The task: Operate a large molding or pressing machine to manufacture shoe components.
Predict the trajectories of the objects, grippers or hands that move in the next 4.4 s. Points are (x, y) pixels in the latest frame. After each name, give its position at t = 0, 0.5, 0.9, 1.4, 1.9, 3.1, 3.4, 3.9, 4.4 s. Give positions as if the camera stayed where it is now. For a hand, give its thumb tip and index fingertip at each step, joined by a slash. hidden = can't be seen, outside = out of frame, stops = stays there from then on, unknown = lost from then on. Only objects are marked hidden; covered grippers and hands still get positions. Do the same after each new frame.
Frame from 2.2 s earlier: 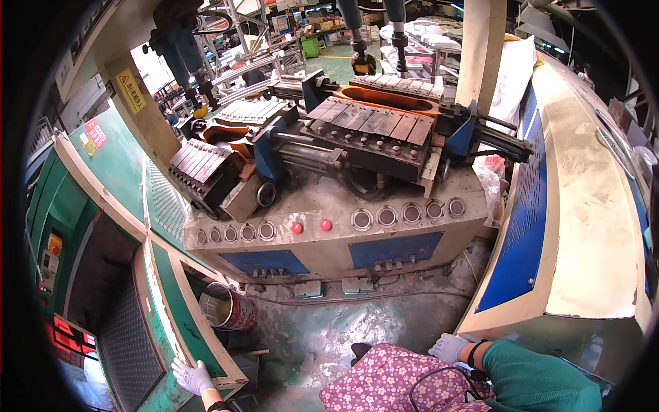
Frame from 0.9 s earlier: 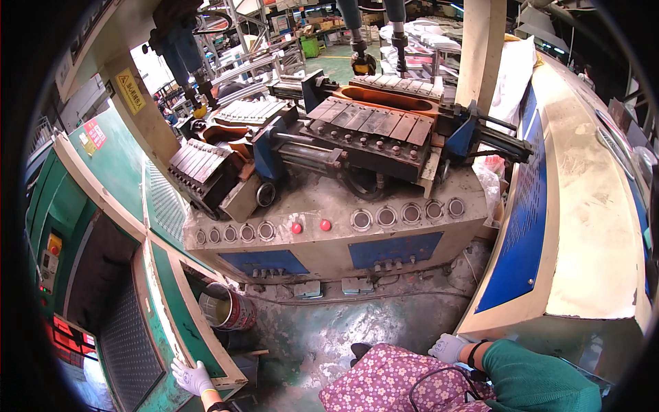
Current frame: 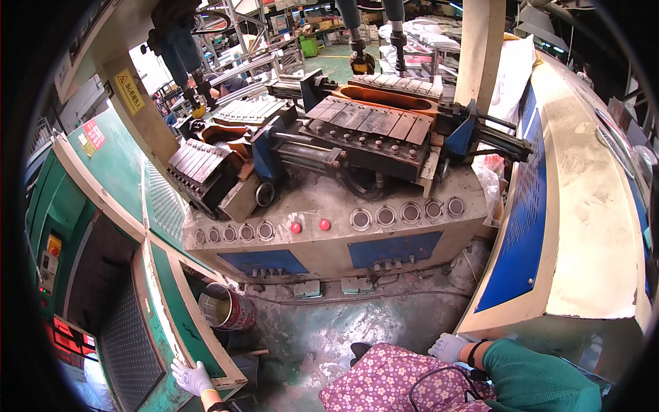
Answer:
right hand: (436, 357)/(436, 355) (436, 358)/(437, 356) (426, 357)/(430, 354) (424, 356)/(429, 354) (426, 356)/(427, 354) (432, 339)/(432, 332) (428, 343)/(434, 339) (432, 342)/(438, 341) (430, 342)/(437, 343)

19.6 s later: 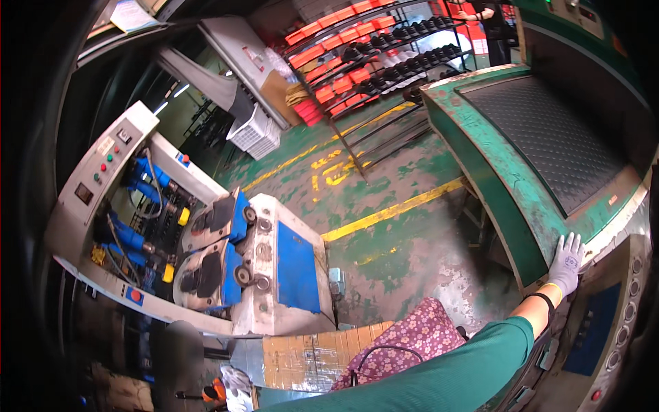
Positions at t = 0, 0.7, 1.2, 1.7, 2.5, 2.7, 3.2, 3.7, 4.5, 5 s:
left hand: (582, 270)/(585, 247) (360, 296)/(364, 294) (334, 332)/(329, 329) (331, 329)/(323, 330) (329, 330)/(324, 330) (329, 328)/(323, 329) (329, 328)/(321, 329) (328, 331)/(319, 330) (326, 334)/(321, 332) (325, 335)/(319, 333)
right hand: (578, 260)/(579, 239) (551, 288)/(559, 273) (514, 240)/(534, 216) (514, 237)/(535, 206) (521, 238)/(544, 208) stops

